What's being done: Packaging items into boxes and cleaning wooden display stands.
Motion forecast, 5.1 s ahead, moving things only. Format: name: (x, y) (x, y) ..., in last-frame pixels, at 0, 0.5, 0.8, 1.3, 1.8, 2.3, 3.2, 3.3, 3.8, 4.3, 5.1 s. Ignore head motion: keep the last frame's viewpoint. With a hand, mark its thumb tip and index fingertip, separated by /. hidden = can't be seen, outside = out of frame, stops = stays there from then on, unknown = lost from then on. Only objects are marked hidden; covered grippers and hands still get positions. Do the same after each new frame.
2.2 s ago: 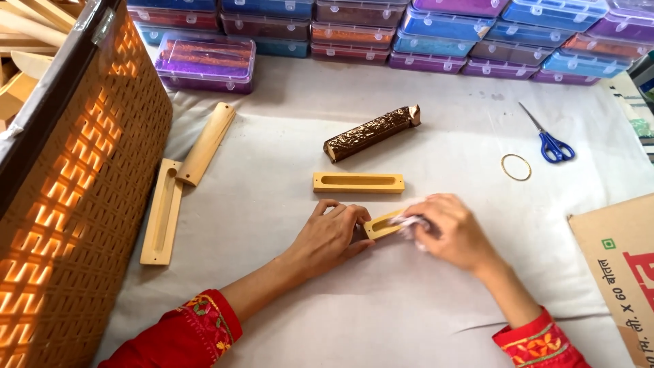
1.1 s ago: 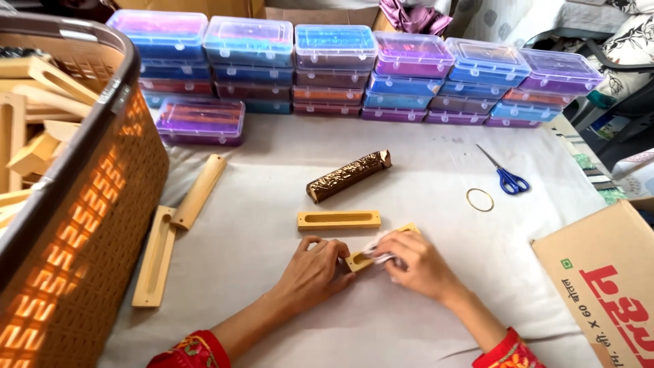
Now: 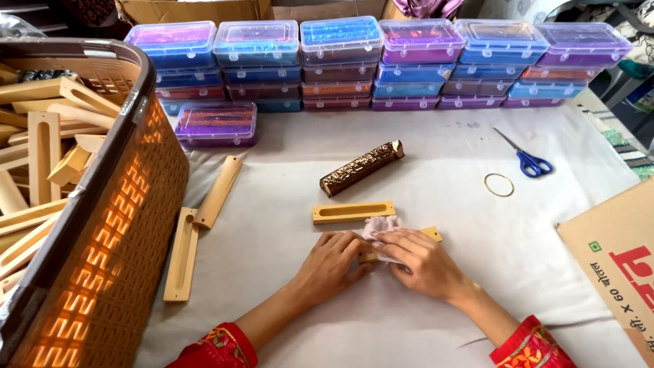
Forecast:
white cleaning cloth: (381, 231) (374, 245) (423, 228) (418, 231) (399, 230) (475, 185) (415, 231) (398, 230) (407, 243) (412, 240) (385, 247)
grooved wooden stand piece: (400, 245) (405, 243) (393, 247) (392, 246) (386, 236) (459, 181) (447, 204) stops
grooved wooden stand piece: (354, 212) (354, 212) (354, 212) (354, 212) (354, 212) (354, 212) (386, 241) (386, 242) (391, 246) stops
left hand: (368, 269)/(365, 248) (367, 268)/(366, 238) (368, 267)/(366, 235) (368, 265)/(363, 236) (364, 250)/(361, 238) (338, 233)/(336, 201) (367, 270)/(361, 237) stops
right hand: (394, 262)/(381, 243) (380, 277)/(380, 262) (427, 249)/(417, 240) (422, 247)/(406, 232) (405, 248)/(397, 216) (466, 207)/(472, 183) (419, 237)/(410, 228) (412, 243)/(401, 233) (407, 248)/(398, 242) (416, 243)/(407, 239) (397, 253)/(386, 248)

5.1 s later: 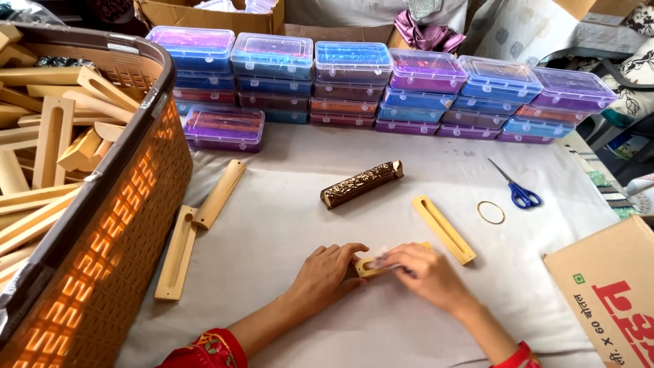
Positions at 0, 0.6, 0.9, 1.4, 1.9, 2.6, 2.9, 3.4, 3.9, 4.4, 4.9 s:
white cleaning cloth: (384, 263) (392, 265) (420, 259) (385, 259) (378, 268) (401, 254) (410, 242) (408, 238) (407, 232) (408, 232) (421, 231)
grooved wooden stand piece: (392, 261) (399, 263) (394, 262) (397, 259) (398, 253) (385, 254) (392, 239) (394, 242) (389, 242) (391, 242) (395, 241)
left hand: (365, 283)/(362, 249) (369, 285)/(368, 247) (366, 282)/(366, 244) (369, 275)/(367, 251) (369, 278)/(367, 252) (361, 254)/(351, 249) (368, 269)/(359, 248) stops
right hand: (395, 269)/(385, 263) (398, 275)/(389, 262) (424, 273)/(406, 254) (396, 272)/(386, 256) (385, 274)/(375, 262) (409, 260)/(400, 241) (416, 252)/(404, 236) (407, 248)/(400, 235) (414, 245)/(397, 233) (403, 249)/(401, 240) (422, 238)/(413, 225)

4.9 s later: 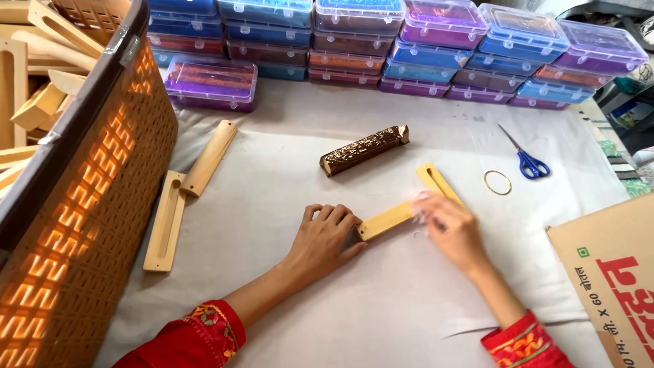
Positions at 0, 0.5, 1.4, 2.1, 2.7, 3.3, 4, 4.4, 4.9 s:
white cleaning cloth: (422, 209) (418, 209) (399, 219) (386, 225) (407, 212) (424, 208) (382, 230) (376, 224) (381, 221)
left hand: (363, 246)/(355, 224) (364, 243)/(354, 221) (357, 244)/(353, 223) (357, 241)/(359, 216) (353, 236)/(363, 222) (364, 247)/(360, 215) stops
right hand: (423, 215)/(415, 202) (421, 216)/(412, 201) (415, 219)/(409, 207) (408, 230)/(390, 217) (421, 217)/(406, 206) (404, 230)/(396, 217) (388, 242)/(380, 232) (387, 240)/(367, 226) (392, 244)/(372, 226)

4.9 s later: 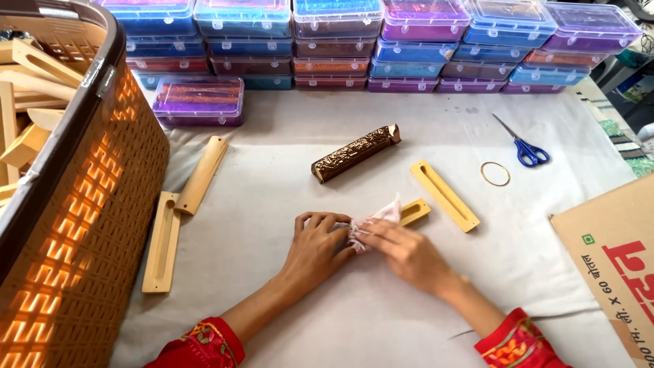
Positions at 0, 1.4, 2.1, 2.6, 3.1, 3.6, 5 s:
white cleaning cloth: (374, 225) (378, 224) (390, 211) (397, 206) (390, 215) (399, 212) (536, 190)
grooved wooden stand piece: (445, 195) (445, 195) (445, 195) (445, 195) (445, 195) (445, 195) (467, 194)
grooved wooden stand piece: (394, 221) (387, 222) (375, 229) (375, 222) (377, 226) (378, 216) (392, 235)
left hand: (357, 250)/(351, 233) (351, 232)/(349, 234) (348, 237)/(348, 222) (355, 249)/(349, 221) (349, 239)/(344, 227) (351, 241)/(341, 221) (352, 247)/(354, 221)
right hand: (387, 248)/(364, 231) (391, 241)/(374, 229) (402, 228)/(391, 213) (399, 228)/(387, 215) (406, 231)/(395, 216) (415, 221)/(402, 209) (483, 196)/(476, 183)

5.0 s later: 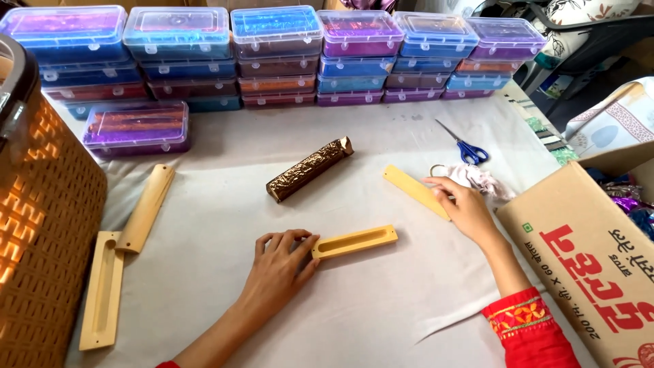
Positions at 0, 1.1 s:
grooved wooden stand piece: (419, 192) (357, 238)
right hand: (433, 193)/(426, 181) (365, 252)/(355, 223)

